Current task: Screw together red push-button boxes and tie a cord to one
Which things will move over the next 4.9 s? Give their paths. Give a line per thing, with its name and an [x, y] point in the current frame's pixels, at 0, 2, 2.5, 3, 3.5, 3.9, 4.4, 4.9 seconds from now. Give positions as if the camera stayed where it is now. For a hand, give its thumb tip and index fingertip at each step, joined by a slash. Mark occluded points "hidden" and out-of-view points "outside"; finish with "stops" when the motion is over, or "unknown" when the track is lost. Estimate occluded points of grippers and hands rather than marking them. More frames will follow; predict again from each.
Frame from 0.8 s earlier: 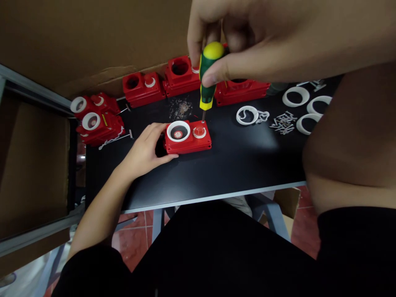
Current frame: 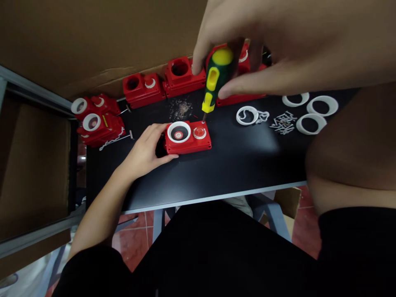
green and yellow screwdriver: hidden hidden [199, 85] outside outside [386, 38] [321, 67] [318, 70]
left hand: [180, 158]/[172, 126] [180, 158]/[171, 127] [179, 156]/[171, 126] [179, 154]/[168, 120] [177, 149]/[170, 126] [173, 150]/[169, 127] stops

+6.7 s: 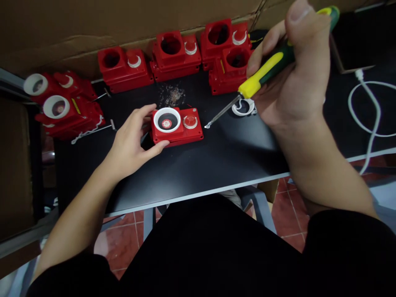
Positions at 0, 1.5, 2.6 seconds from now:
green and yellow screwdriver: [272, 66] [243, 89] [223, 81]
small silver screw: [207, 126] [201, 134] [196, 135]
left hand: [169, 143]/[158, 108] [176, 150]/[163, 114] [171, 146]/[163, 115]
right hand: [276, 6]/[265, 54] [240, 46]/[242, 83] [184, 81]/[219, 78]

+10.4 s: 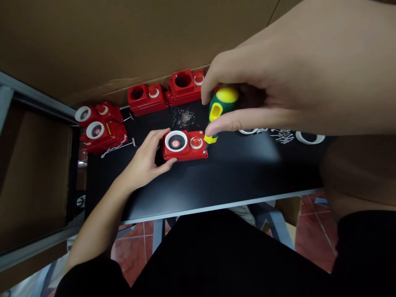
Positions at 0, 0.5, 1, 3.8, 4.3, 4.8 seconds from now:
green and yellow screwdriver: hidden hidden [221, 118] [219, 125] [220, 125] [207, 121]

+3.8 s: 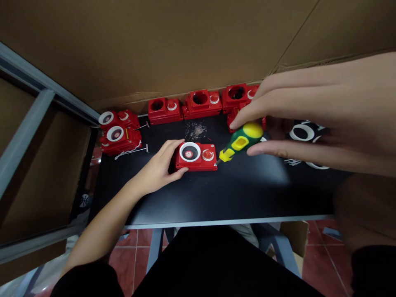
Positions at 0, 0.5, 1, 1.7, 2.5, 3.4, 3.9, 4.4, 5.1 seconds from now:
green and yellow screwdriver: [238, 143] [239, 142] [229, 138] [231, 138] [231, 137] [233, 144] [234, 148] [233, 140] [232, 144]
right hand: [260, 148]/[236, 135] [231, 152]/[248, 136] [239, 139]/[215, 141] [250, 140]/[221, 135] [248, 136]/[222, 134] unknown

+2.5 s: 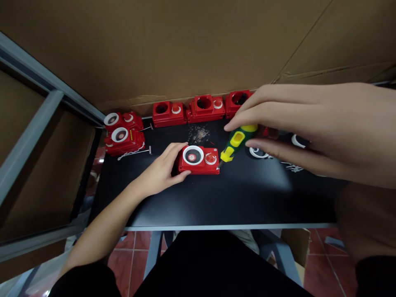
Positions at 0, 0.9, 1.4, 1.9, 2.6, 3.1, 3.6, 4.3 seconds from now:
green and yellow screwdriver: [236, 141] [238, 148] [239, 152] [238, 144] [237, 148] [242, 148] [234, 150] [238, 147]

